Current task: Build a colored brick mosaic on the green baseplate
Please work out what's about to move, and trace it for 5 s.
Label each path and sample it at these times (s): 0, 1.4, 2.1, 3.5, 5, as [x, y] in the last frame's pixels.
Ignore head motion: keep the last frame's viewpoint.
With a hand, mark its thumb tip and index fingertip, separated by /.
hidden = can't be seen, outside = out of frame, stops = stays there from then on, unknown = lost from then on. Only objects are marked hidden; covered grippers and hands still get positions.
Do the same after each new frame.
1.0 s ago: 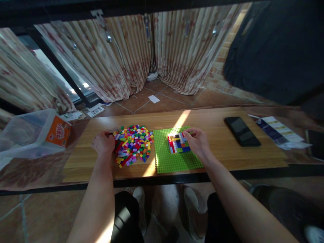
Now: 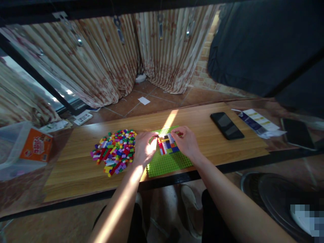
yellow brick: [152, 140] hidden hidden [164, 140] [164, 140]
left hand: [156, 139]/[159, 136] [167, 144]/[170, 144] [167, 143]/[169, 143] [137, 137]/[140, 131] [104, 146]/[103, 143]
right hand: [173, 133]/[171, 135] [173, 134]/[171, 136] [171, 137]/[170, 136] [173, 132]/[171, 133] [162, 135]/[161, 138]

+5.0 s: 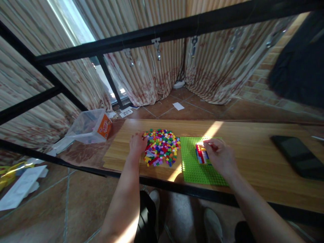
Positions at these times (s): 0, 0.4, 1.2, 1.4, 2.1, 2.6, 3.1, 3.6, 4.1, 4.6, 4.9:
white brick: hidden hidden [161, 135] [184, 141] [189, 147] [219, 141] [220, 144] [205, 150] [205, 153] stops
left hand: [146, 138]/[145, 135] [147, 138]/[145, 136] [162, 134]/[158, 128] [185, 141]/[181, 134] [190, 141]/[188, 143] [163, 139]/[163, 140] [162, 139]/[161, 136] [190, 148]/[193, 146] [199, 158]/[205, 153] stops
right hand: [206, 143]/[203, 145] [206, 143]/[202, 145] [197, 143]/[195, 143] [185, 141]/[184, 143] [189, 145]/[189, 151] [217, 141]/[216, 137] [217, 148]/[214, 143] [206, 156]/[202, 149] [206, 157]/[202, 148] [211, 151]/[208, 145] [206, 150]/[207, 144]

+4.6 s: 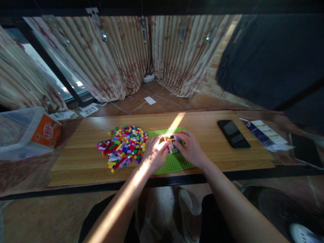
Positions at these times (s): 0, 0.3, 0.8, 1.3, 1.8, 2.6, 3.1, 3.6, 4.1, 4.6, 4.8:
small yellow brick: hidden hidden hidden hidden hidden hidden [156, 137] [160, 140] [164, 139] hidden hidden
left hand: [166, 151]/[171, 144] [166, 151]/[171, 144] [166, 151]/[171, 145] [135, 135]/[139, 131] [132, 145]/[137, 144] [143, 143]/[145, 141] [157, 139]/[159, 136] [158, 139]/[158, 139] [162, 146]/[165, 142] [170, 152]/[175, 143] [171, 152]/[174, 145]
right hand: [174, 142]/[173, 137] [171, 141]/[172, 136] [171, 141]/[172, 135] [178, 135]/[176, 133] [175, 134]/[174, 134] [175, 133]/[173, 133] [160, 139]/[159, 141] [163, 139]/[162, 143] [173, 137]/[171, 138] [170, 138]/[168, 142] [170, 137]/[167, 141]

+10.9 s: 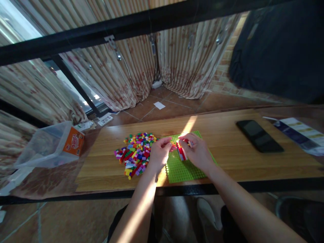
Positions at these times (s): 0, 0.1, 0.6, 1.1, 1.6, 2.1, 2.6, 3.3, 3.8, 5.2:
left hand: [173, 143]/[174, 138] [173, 144]/[174, 137] [174, 144]/[177, 141] [173, 144]/[175, 142] [173, 143]/[174, 140] [175, 145]/[175, 145] [174, 150]/[175, 144] [174, 152]/[177, 144] [176, 152]/[181, 146] [175, 145]/[175, 135]
right hand: [182, 140]/[179, 141] [179, 142]/[176, 142] [176, 144]/[174, 141] [175, 142]/[174, 140] [176, 142]/[174, 142] [180, 140]/[178, 141] [183, 140]/[180, 143] [182, 140]/[180, 143] [182, 141]/[180, 139] [177, 144]/[173, 142]

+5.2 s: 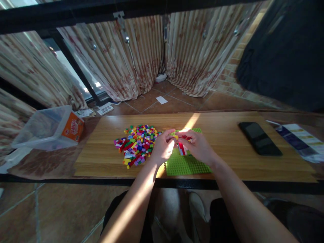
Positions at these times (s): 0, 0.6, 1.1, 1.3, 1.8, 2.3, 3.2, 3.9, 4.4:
small yellow brick: [174, 136] [182, 139] hidden hidden hidden hidden hidden hidden hidden
left hand: [175, 140]/[176, 131] [178, 143]/[182, 139] [178, 146]/[184, 141] [179, 147]/[184, 143] [176, 147]/[183, 141] [177, 147]/[183, 146] [176, 147]/[184, 142] [176, 148]/[185, 137] [176, 149]/[186, 139]
right hand: [178, 139]/[174, 137] [185, 138]/[181, 139] [183, 138]/[179, 140] [182, 138]/[179, 140] [183, 137]/[179, 138] [182, 139]/[179, 141] [182, 140]/[180, 142] [188, 136]/[184, 135] [187, 137]/[184, 139]

